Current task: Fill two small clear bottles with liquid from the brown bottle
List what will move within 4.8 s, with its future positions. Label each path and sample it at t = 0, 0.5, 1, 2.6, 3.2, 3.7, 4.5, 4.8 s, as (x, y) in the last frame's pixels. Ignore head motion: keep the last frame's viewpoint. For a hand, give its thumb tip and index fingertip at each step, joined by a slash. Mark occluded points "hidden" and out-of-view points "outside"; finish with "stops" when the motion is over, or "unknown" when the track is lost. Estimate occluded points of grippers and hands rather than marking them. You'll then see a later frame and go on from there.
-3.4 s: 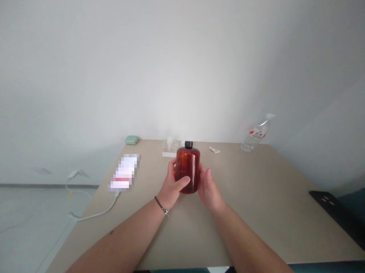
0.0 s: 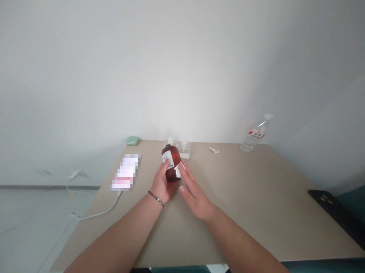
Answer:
brown bottle with black cap: (172, 163) (186, 169) (181, 162) (182, 163) (168, 163) (185, 176) (171, 163) (177, 165)
white tissue: (179, 170) (198, 161) hidden (192, 162) (179, 171) (180, 175) (182, 182) (183, 182)
left hand: (171, 159)/(174, 158) (184, 169)/(187, 161) (176, 160)/(174, 152) (176, 160)/(174, 152) (165, 158)/(171, 158) (184, 172)/(189, 170) (164, 160)/(171, 156) (184, 172)/(166, 156)
right hand: (179, 188)/(181, 164) (201, 165)/(190, 155) unknown

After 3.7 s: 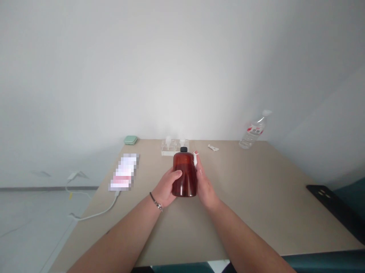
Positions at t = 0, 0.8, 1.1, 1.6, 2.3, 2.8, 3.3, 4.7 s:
brown bottle with black cap: (184, 174) (170, 161) (176, 164) (173, 159) (178, 164) (170, 161) stops
white tissue: (179, 173) (181, 180) (182, 180) (183, 182) (182, 182) (182, 183) (188, 174) (180, 187)
left hand: (183, 170)/(188, 168) (163, 159)/(169, 154) (183, 170)/(164, 155) (184, 168)/(162, 154) (188, 173)/(168, 156) (181, 168)/(157, 153) stops

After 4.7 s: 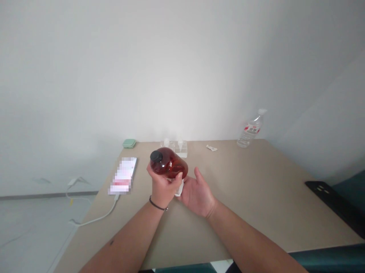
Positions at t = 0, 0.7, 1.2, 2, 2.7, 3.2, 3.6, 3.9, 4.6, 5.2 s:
white tissue: (180, 189) (181, 185) (185, 180) (188, 176) (181, 188) (181, 187) (183, 185) (185, 181) (189, 176) (190, 176)
right hand: (193, 166)/(171, 172) (196, 166)/(174, 172) (200, 164)/(179, 168) (201, 163)/(182, 164) (193, 165)/(174, 171) (193, 166)/(172, 174) (196, 166)/(175, 173) (199, 165)/(179, 169) (203, 163)/(184, 165) (202, 163)/(185, 164)

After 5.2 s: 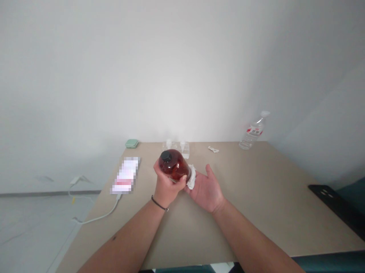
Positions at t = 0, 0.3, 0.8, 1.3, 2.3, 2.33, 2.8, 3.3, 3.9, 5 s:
white tissue: (192, 177) (192, 180) (191, 185) (188, 188) (189, 182) (189, 181) (192, 176) (194, 178) (190, 188) (193, 178)
right hand: (204, 164)/(186, 165) (202, 165)/(184, 166) (199, 166)/(181, 169) (197, 166)/(177, 173) (201, 165)/(181, 172) (201, 165)/(181, 171) (206, 163)/(188, 167) (203, 164)/(186, 167) (196, 167)/(179, 176) (205, 163)/(188, 169)

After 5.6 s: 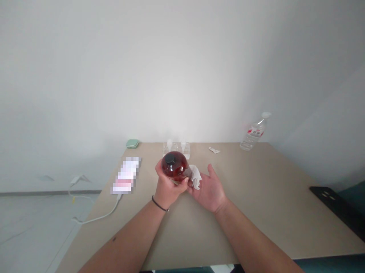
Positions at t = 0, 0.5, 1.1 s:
white tissue: (195, 176) (195, 180) (190, 189)
right hand: (206, 164)/(190, 168) (202, 165)/(186, 169) (197, 168)/(179, 176)

